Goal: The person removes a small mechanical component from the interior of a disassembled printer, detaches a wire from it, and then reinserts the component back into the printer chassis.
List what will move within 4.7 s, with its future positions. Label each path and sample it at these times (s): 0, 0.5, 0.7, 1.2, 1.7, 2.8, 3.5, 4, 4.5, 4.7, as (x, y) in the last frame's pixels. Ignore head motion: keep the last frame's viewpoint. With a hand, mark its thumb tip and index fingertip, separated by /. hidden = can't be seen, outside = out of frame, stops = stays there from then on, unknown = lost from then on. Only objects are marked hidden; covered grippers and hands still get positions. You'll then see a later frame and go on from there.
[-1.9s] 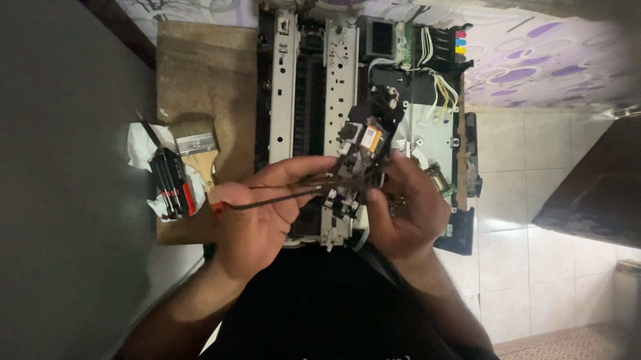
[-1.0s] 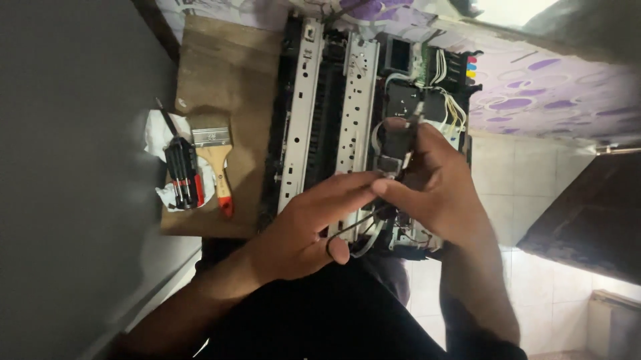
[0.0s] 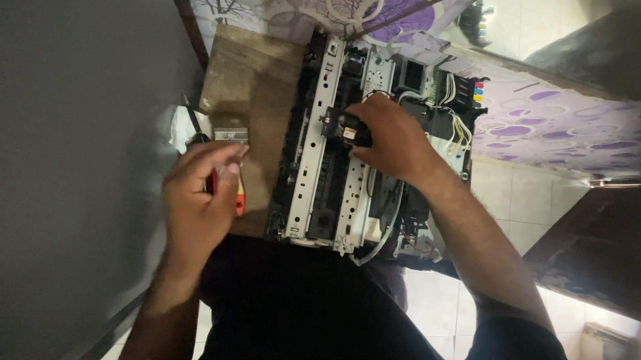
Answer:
small black printer carriage with belt: (347, 129) (343, 131) (344, 134) (448, 204) stops
disassembled printer chassis: (377, 152) (377, 152) (377, 152) (377, 152) (385, 164) (414, 186) (407, 201) (393, 194) (426, 196) (427, 195)
left hand: (229, 165)/(242, 146) (228, 170)/(235, 152) (246, 172)/(253, 155) (311, 178)/(292, 194) (331, 213)/(312, 220) (362, 105)/(340, 120) (296, 210)/(308, 195) (284, 272)/(297, 247) (365, 282)/(367, 264) (352, 159)/(343, 135)
right hand: (353, 153)/(348, 111) (350, 158)/(346, 114) (352, 162)/(352, 110) (495, 226)/(503, 198) (505, 205)/(492, 186) (496, 314)/(455, 271) (554, 302)/(489, 265) (562, 277)/(536, 249) (527, 296)/(493, 286) (519, 290)/(487, 265)

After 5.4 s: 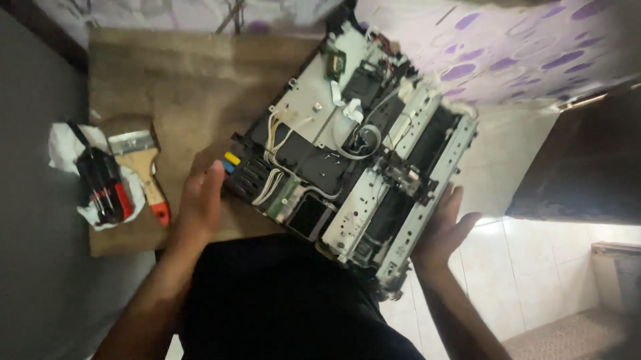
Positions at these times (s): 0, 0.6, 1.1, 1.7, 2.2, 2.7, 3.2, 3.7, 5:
disassembled printer chassis: (359, 155) (297, 128) (254, 112) (236, 113) (247, 115) (240, 111) (248, 114) (285, 128) (268, 115)
left hand: (218, 167)/(232, 173) (206, 221)/(218, 237) (201, 228)/(219, 193) (213, 229)/(236, 210) (215, 233)/(234, 224) (219, 228)/(222, 225) (213, 232)/(229, 205) (223, 229)/(231, 229) (215, 225)/(228, 220)
right hand: (484, 210)/(461, 180) (462, 160)/(427, 122) (414, 126)/(419, 119) (318, 144)/(327, 144) (317, 152)/(324, 145) (292, 168)/(296, 169) (352, 160)/(360, 151) (381, 179)/(391, 152) (421, 208)/(387, 149)

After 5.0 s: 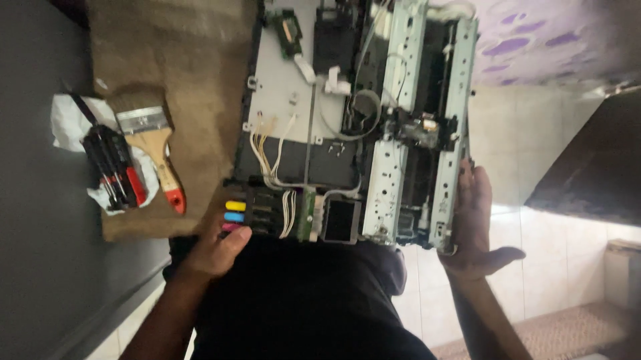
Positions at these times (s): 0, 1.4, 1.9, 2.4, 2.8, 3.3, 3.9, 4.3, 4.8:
left hand: (248, 230)/(262, 223) (225, 221)/(225, 210) (183, 176)/(123, 129) (187, 159)/(127, 115) (192, 145)/(165, 108) (196, 156)/(167, 123) (182, 162)/(144, 127) (178, 174)/(141, 138) (180, 184)/(143, 148)
right hand: (526, 254)/(475, 167) (504, 213)/(466, 143) (484, 177)/(453, 138) (471, 169)/(452, 135) (449, 145)/(454, 122) (454, 155)/(464, 133) (456, 154)/(458, 137) (450, 165)/(454, 147) (501, 160)/(495, 140)

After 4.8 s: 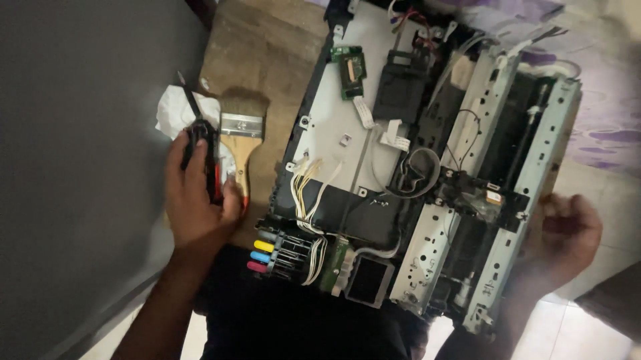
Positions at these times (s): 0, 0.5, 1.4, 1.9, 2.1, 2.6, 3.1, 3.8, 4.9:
left hand: (226, 183)/(200, 143) (218, 186)/(189, 146) (229, 164)/(198, 124) (219, 167)/(187, 126) (218, 158)/(190, 118) (218, 143)/(189, 102) (218, 134)/(182, 93) (250, 246)/(260, 205) (303, 229)/(309, 210)
right hand: (573, 228)/(570, 203) (569, 249)/(542, 197) (563, 234)/(528, 180) (553, 236)/(517, 181) (591, 254)/(551, 189) (568, 241)/(534, 192) (545, 219)/(515, 176) (547, 251)/(533, 211) (551, 249)/(526, 199)

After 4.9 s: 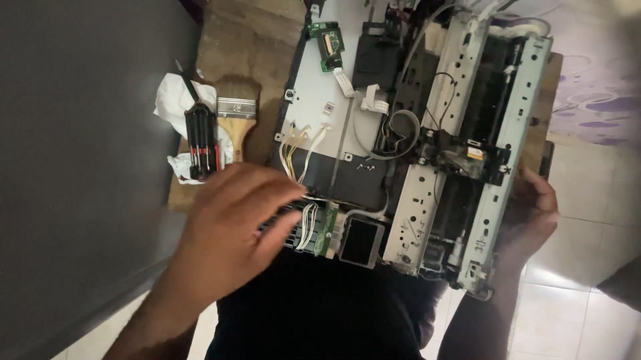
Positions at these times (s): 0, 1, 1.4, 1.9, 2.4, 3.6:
thin grey plastic strip: (348, 122) (348, 122) (342, 118) (328, 126) (326, 128) (335, 129)
left hand: (300, 211)/(304, 191) (342, 175)/(339, 131) (340, 4)/(324, 8) (345, 3)/outside (337, 3)/outside outside
right hand: (553, 220)/(526, 176) (538, 204)/(513, 167) (532, 205)/(507, 168) (522, 215)/(497, 176) (510, 208)/(491, 177) (506, 201)/(490, 175)

